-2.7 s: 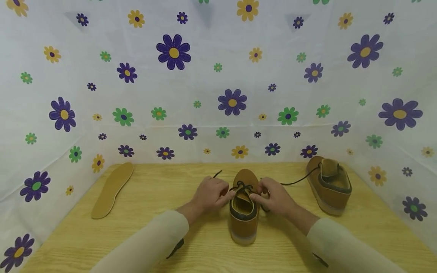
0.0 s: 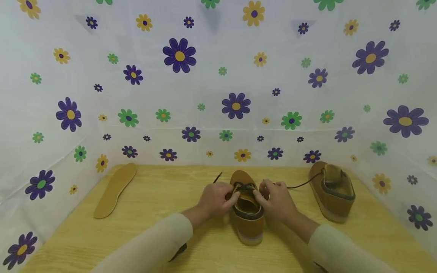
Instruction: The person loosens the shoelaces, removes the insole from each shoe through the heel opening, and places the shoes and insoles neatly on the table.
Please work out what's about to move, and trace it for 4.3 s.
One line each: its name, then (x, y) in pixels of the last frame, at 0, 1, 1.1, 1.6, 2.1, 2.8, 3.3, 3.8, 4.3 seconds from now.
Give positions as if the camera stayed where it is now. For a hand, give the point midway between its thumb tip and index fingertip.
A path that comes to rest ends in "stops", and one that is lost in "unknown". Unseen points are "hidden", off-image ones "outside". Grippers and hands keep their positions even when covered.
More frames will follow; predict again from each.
left hand: (225, 192) (222, 190) (224, 189) (236, 191) (242, 192) (237, 185) (237, 187) (238, 186) (224, 188)
right hand: (249, 189) (254, 188) (253, 188) (251, 188) (251, 189) (251, 190) (251, 192) (250, 197) (255, 199)

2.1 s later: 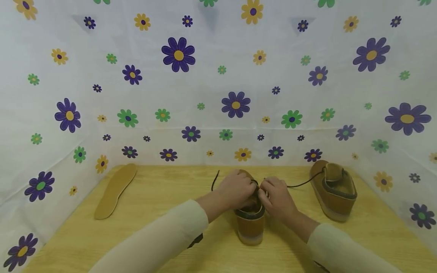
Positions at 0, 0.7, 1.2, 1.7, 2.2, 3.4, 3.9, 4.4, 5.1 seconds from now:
left hand: (242, 192) (238, 185) (238, 187) (238, 186) (225, 188) (219, 193) stops
right hand: (252, 188) (252, 189) (251, 192) (251, 196) (256, 199) (249, 191) (244, 188) (241, 193) (244, 189)

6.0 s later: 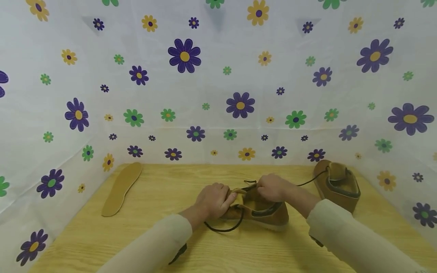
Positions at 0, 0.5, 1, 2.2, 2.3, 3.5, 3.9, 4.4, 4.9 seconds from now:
right hand: (253, 187) (252, 189) (253, 194) (249, 202) (249, 202) (245, 193) (245, 189) (247, 183) (254, 180)

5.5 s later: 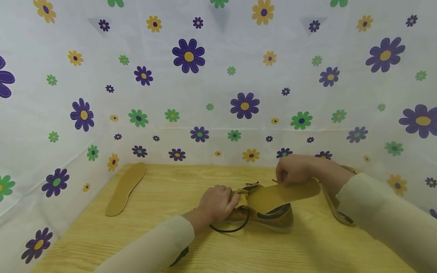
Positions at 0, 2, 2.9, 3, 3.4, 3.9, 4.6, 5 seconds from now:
tan insole with white underside: (275, 195) (265, 172) (234, 169) (234, 172) (234, 183) stops
right hand: (273, 181) (269, 165) (242, 163) (239, 163) (238, 165) (244, 180) (251, 190) (251, 189)

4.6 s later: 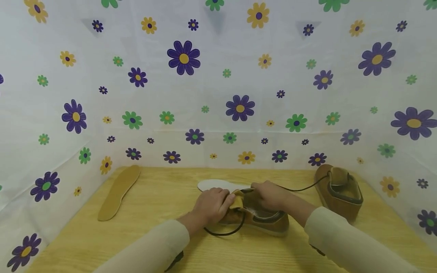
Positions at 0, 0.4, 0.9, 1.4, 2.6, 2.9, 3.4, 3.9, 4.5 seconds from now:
brown leather shoe with dark laces: (248, 213) (245, 212) (245, 213) (246, 214) (245, 214) (246, 214) (245, 214) (250, 213) (266, 213)
tan insole with white underside: (230, 187) (230, 187) (232, 188) (232, 190) (226, 187) (224, 187) (220, 182) (218, 188) (203, 191)
left hand: (224, 195) (222, 186) (223, 181) (224, 187) (224, 182) (224, 181) (221, 176) (214, 184) (197, 190)
right hand: (247, 192) (247, 191) (246, 194) (247, 193) (244, 192) (244, 192) (246, 193) (250, 195) (262, 189)

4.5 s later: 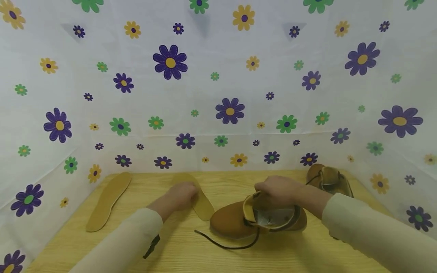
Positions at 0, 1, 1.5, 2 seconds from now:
brown leather shoe with dark laces: (258, 216) (279, 180) (307, 161) (336, 158)
tan insole with white underside: (195, 196) (186, 195) (171, 198) (157, 201)
left hand: (189, 195) (191, 201) (176, 203) (160, 207)
right hand: (254, 192) (277, 163) (307, 149) (335, 147)

